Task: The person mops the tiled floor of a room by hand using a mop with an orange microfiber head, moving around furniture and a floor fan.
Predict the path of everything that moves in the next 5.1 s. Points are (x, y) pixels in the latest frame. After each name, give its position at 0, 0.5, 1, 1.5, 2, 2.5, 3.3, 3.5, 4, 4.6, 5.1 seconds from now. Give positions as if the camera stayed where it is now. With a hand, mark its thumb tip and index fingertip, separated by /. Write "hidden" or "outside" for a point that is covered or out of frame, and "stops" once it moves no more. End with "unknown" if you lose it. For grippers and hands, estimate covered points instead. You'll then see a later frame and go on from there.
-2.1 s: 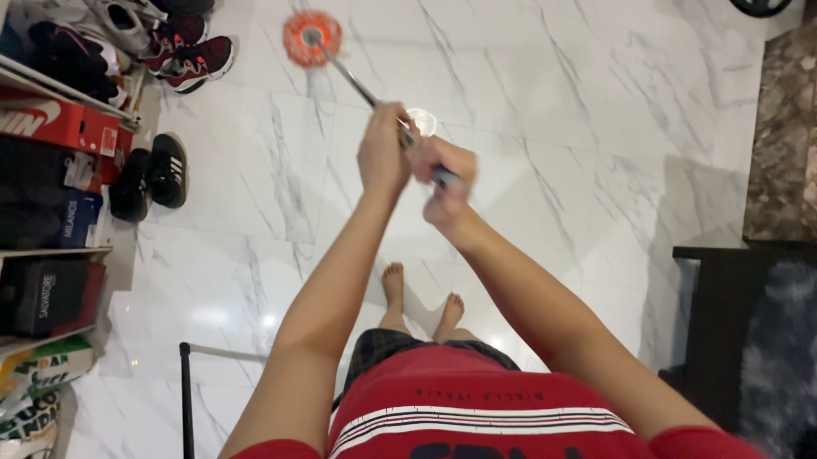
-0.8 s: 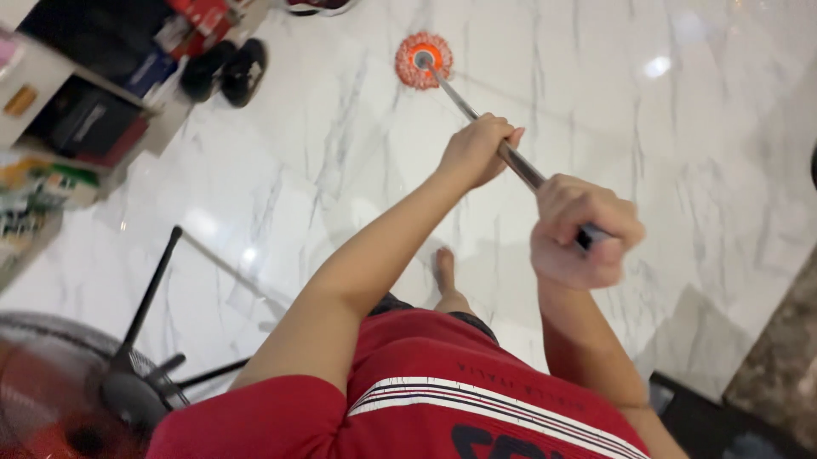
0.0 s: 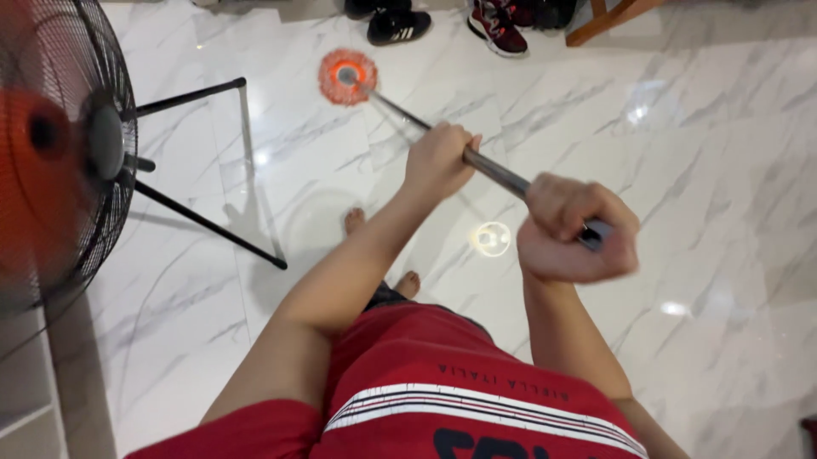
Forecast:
mop with orange microfiber head: (415, 120) (305, 15) outside outside outside outside (175, 31) (192, 44) (195, 48) (148, 42) (253, 46)
left hand: (478, 137)/(464, 151) (386, 47)/(380, 64) (290, 11)/(288, 24) outside outside outside (312, 111)/(290, 103) (309, 88)/(287, 79) (328, 119)/(311, 120) (335, 86)/(319, 88) (346, 112)/(330, 117)
right hand: (615, 224)/(568, 230) (479, 46)/(457, 82) outside outside outside outside (309, 66)/(296, 60) (332, 66)/(318, 60) (316, 67)/(300, 61) (271, 44)/(253, 41) outside

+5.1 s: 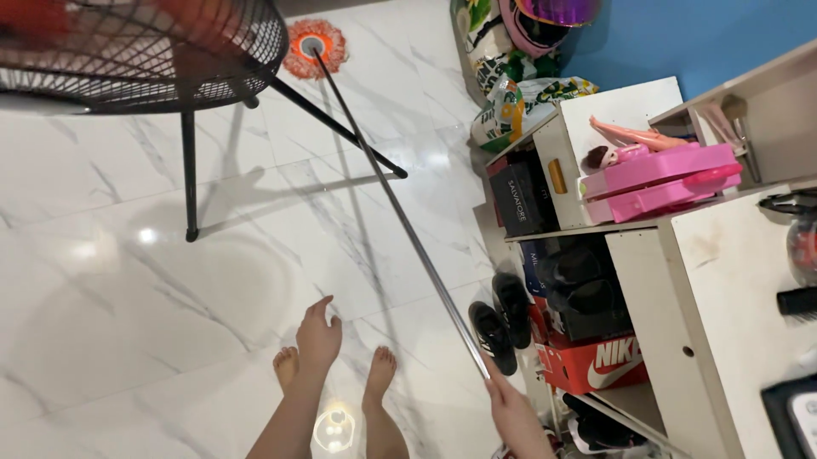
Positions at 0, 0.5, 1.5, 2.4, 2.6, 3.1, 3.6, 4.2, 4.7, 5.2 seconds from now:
mop with orange microfiber head: (393, 201) (358, 114) (507, 189) (502, 275) (509, 419) outside outside outside outside outside
left hand: (335, 319)/(330, 298) (384, 288)/(362, 242) (637, 241)/(616, 248) (600, 339)/(580, 338) outside outside outside outside outside outside
right hand: (485, 378)/(482, 349) (432, 226)/(428, 205) outside outside unknown

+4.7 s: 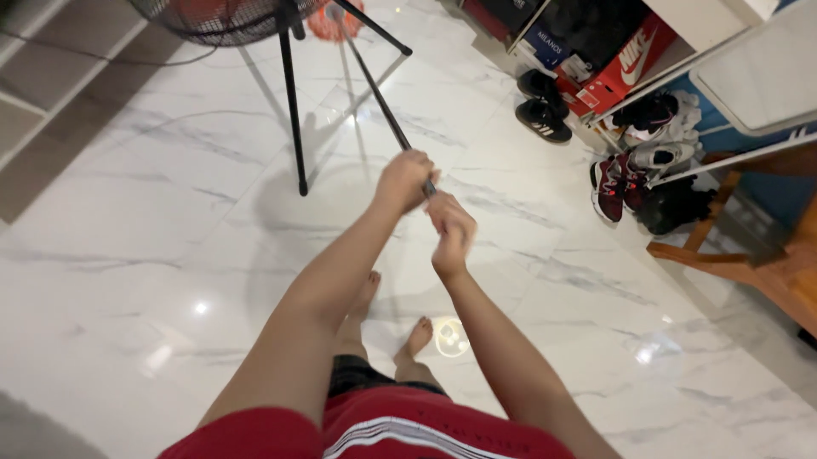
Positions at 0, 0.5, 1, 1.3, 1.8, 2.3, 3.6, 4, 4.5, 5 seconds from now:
mop with orange microfiber head: (389, 119) (364, 105) (394, 135) (373, 137) (409, 136) (464, 146) (421, 424) (493, 267) outside outside
left hand: (437, 175)/(426, 181) (440, 157)/(429, 166) (498, 182)/(486, 185) (466, 183)/(452, 190) (481, 193)/(471, 198) (515, 219)/(505, 219) outside (454, 299)/(455, 294) outside outside
right hand: (448, 214)/(444, 232) (475, 192)/(460, 211) (603, 213)/(553, 224) (538, 228)/(505, 240) (529, 235)/(501, 253) (548, 263)/(518, 272) outside (398, 343)/(397, 341) outside outside

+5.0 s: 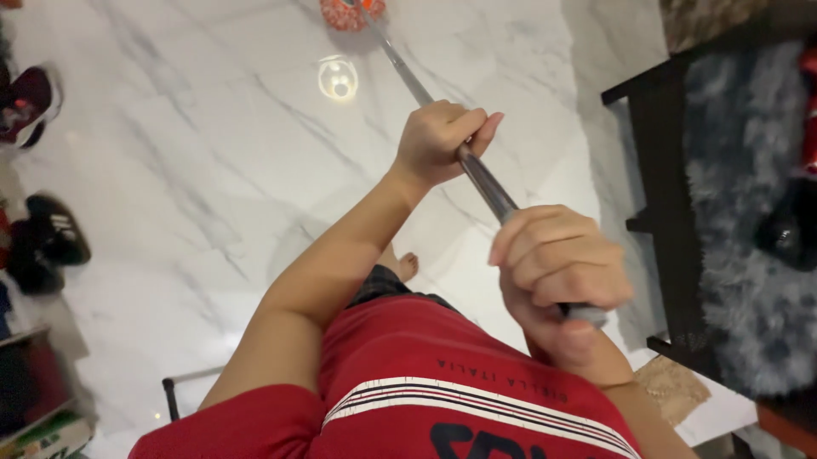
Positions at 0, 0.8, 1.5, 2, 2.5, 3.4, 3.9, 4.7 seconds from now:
mop with orange microfiber head: (419, 93) (39, 38) outside outside outside (292, 22) (389, 63) (517, 111)
left hand: (490, 114)/(460, 139) (158, 61)/(157, 78) outside outside/(99, 34) outside/(212, 24) (388, 102)/(360, 119) (445, 133)/(416, 141) (533, 167)/(529, 167)
right hand: (579, 330)/(535, 297) (96, 106)/(142, 125) outside/(99, 24) outside (135, 6)/(164, 55) (282, 155)/(309, 174) (398, 190)/(396, 203) (540, 198)/(518, 211)

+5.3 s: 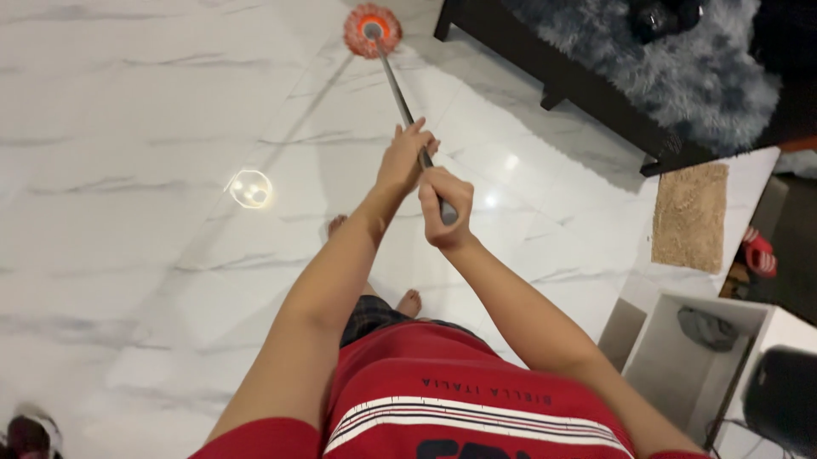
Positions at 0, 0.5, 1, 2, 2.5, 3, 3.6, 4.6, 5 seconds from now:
mop with orange microfiber head: (403, 110) outside outside (428, 114) (458, 137) (431, 152) (416, 157) (464, 158) (452, 200)
left hand: (439, 143)/(432, 150) (402, 15)/(398, 17) outside (479, 174)/(449, 186) (469, 203)/(453, 206) (404, 233)/(421, 214) (360, 226)/(363, 202) (387, 238)/(395, 220) (382, 253)/(390, 236)
right hand: (432, 183)/(434, 201) outside/(372, 33) outside (436, 198)/(440, 233) (436, 241)/(436, 212) (411, 255)/(420, 243) (390, 225)/(401, 213) (437, 216)/(434, 222) (401, 286)/(397, 290)

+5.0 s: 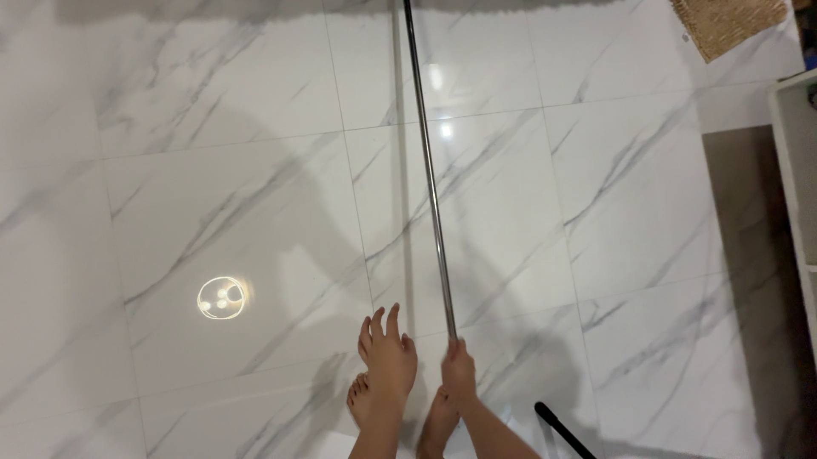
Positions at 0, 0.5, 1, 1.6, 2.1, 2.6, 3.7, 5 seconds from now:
mop with orange microfiber head: (430, 179) (446, 157) (530, 125) (481, 173) (713, 181) outside outside (579, 137)
left hand: (404, 338)/(396, 306) (403, 349)/(408, 304) (589, 205)/(571, 218) (530, 252)/(521, 270) (810, 285)/outside outside outside (571, 214)/(586, 177)
right hand: (453, 335)/(452, 342) (467, 303)/(467, 311) outside/(619, 436) outside unknown

